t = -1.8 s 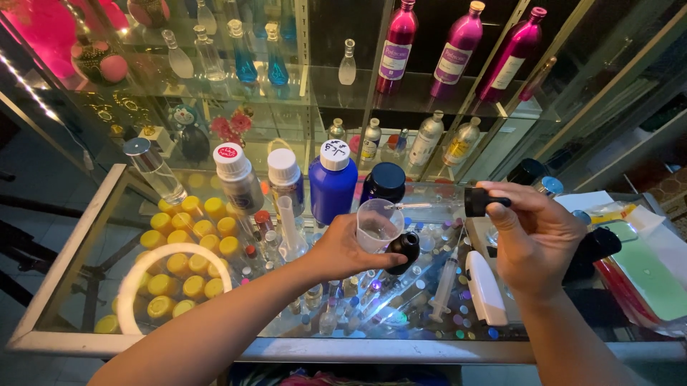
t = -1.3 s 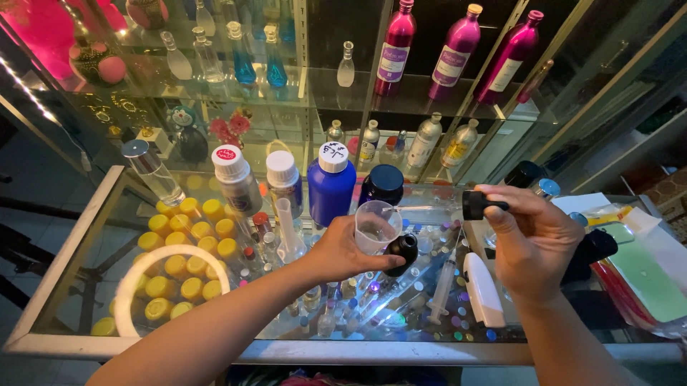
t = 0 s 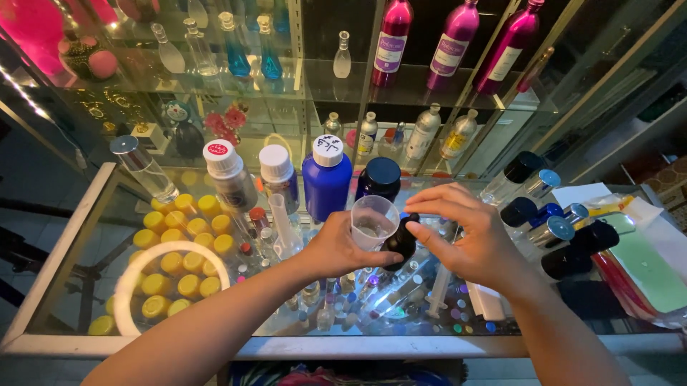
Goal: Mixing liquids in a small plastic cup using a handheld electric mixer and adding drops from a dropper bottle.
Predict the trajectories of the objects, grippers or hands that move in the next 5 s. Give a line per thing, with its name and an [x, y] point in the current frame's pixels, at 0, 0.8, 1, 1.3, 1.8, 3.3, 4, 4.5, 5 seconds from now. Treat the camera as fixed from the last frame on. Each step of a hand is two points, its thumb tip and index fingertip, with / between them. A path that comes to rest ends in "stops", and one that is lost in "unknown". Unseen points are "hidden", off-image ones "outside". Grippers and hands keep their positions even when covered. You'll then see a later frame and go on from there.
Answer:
glass dropper with black cap: [408, 226] [408, 233] [414, 225] [459, 203] [481, 190] [474, 192] stops
right hand: [410, 224]/[406, 214] [406, 231]/[404, 229] [419, 221]/[414, 217] [475, 203]/[471, 191] [499, 193]/[496, 175] [488, 198]/[493, 182] [486, 201]/[491, 186] [485, 196]/[489, 186] [487, 201]/[490, 187]

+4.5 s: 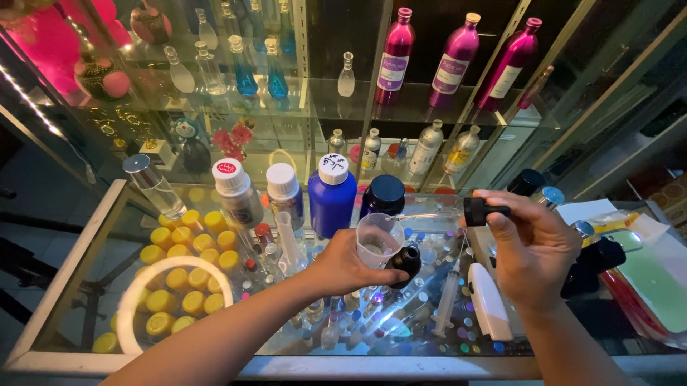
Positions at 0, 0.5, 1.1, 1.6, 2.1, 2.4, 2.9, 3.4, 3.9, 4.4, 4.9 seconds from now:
glass dropper with black cap: [476, 211] [477, 213] [470, 216] [471, 215] [472, 214] [472, 215] [474, 215] [475, 216] [468, 218] [485, 225] [425, 239]
right hand: [490, 214]/[494, 203] [493, 219]/[495, 205] [486, 220]/[490, 209] [487, 218]/[491, 207] [487, 219]/[491, 208] [489, 220]/[491, 208] [490, 220]/[492, 208] [491, 218]/[493, 207] [485, 220]/[488, 210] [501, 221]/[502, 211] [428, 239]/[425, 227]

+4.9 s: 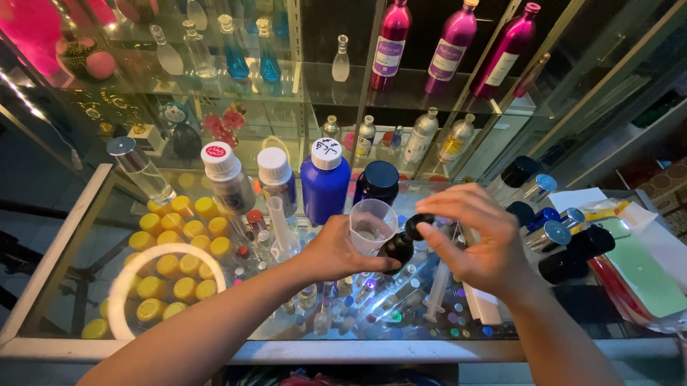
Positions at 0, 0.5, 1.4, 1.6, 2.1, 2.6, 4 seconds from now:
small black dropper bottle: [396, 252] [396, 252] [397, 252] [396, 252] [396, 252] [395, 252] [413, 248]
glass dropper with black cap: [418, 226] [406, 235] [407, 235] [406, 235] [406, 236] [406, 237] [407, 282]
left hand: [394, 264]/[388, 234] [395, 266]/[389, 233] [397, 267]/[390, 234] [397, 266]/[390, 234] [396, 266]/[390, 234] [396, 268]/[390, 238] [390, 265]/[381, 252]
right hand: [421, 226]/[418, 213] [407, 239]/[402, 225] [409, 240]/[409, 229] [407, 244]/[411, 227] [403, 238]/[404, 231] [401, 237]/[407, 233] [417, 222]/[442, 195]

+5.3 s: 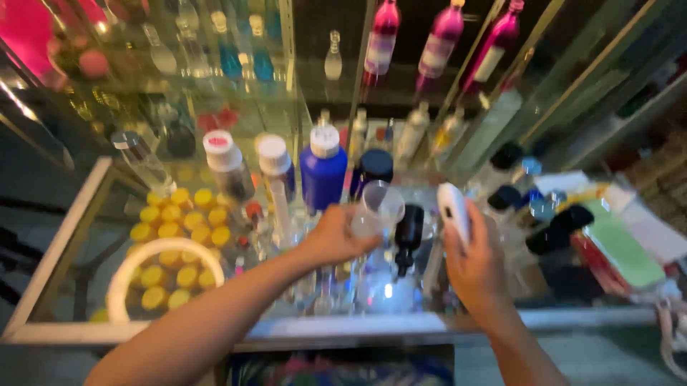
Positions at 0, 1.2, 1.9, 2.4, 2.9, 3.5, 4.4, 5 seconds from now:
small clear plastic cup: [376, 209] [377, 218] [366, 211] [365, 210] [371, 213] [382, 231] [386, 230] [387, 212]
small black dropper bottle: [409, 228] [409, 228] [401, 225] [407, 197] [406, 184] stops
glass dropper with black cap: [404, 259] [404, 259] [398, 254] [416, 177] [416, 168] stops
white handheld electric mixer: [454, 214] [471, 265] [479, 288] [479, 288] [479, 288] [473, 265] [503, 240] [464, 158]
left hand: [383, 243]/[377, 230] [389, 245]/[383, 229] [385, 227]/[370, 220] [386, 227]/[370, 221] [387, 231]/[371, 222] [389, 251]/[388, 227] [385, 253]/[386, 232] [400, 251]/[384, 223]
right hand: [449, 227]/[467, 203] [460, 277]/[481, 257] [415, 235]/[389, 219] [402, 217]/[414, 206] [425, 209]/[440, 187] [459, 281]/[482, 280] [499, 271]/[516, 184] [450, 173]/[455, 140]

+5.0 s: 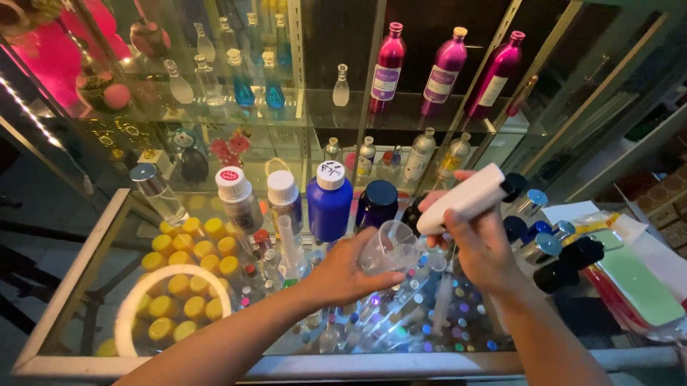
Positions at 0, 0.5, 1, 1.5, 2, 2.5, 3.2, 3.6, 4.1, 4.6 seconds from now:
white handheld electric mixer: [463, 199] [475, 199] [450, 211] [438, 219] [443, 216] [462, 208] [445, 217] [439, 221] [451, 217] [461, 212]
left hand: [404, 288]/[389, 258] [382, 250]/[390, 260] stops
right hand: [451, 211]/[456, 178] [452, 224]/[465, 177] [425, 237]/[435, 187] [414, 246]/[422, 197] [419, 244]/[429, 194] [440, 235]/[451, 185] [419, 246]/[428, 193] [411, 248]/[422, 196] [423, 245]/[434, 193] [436, 239]/[448, 187]

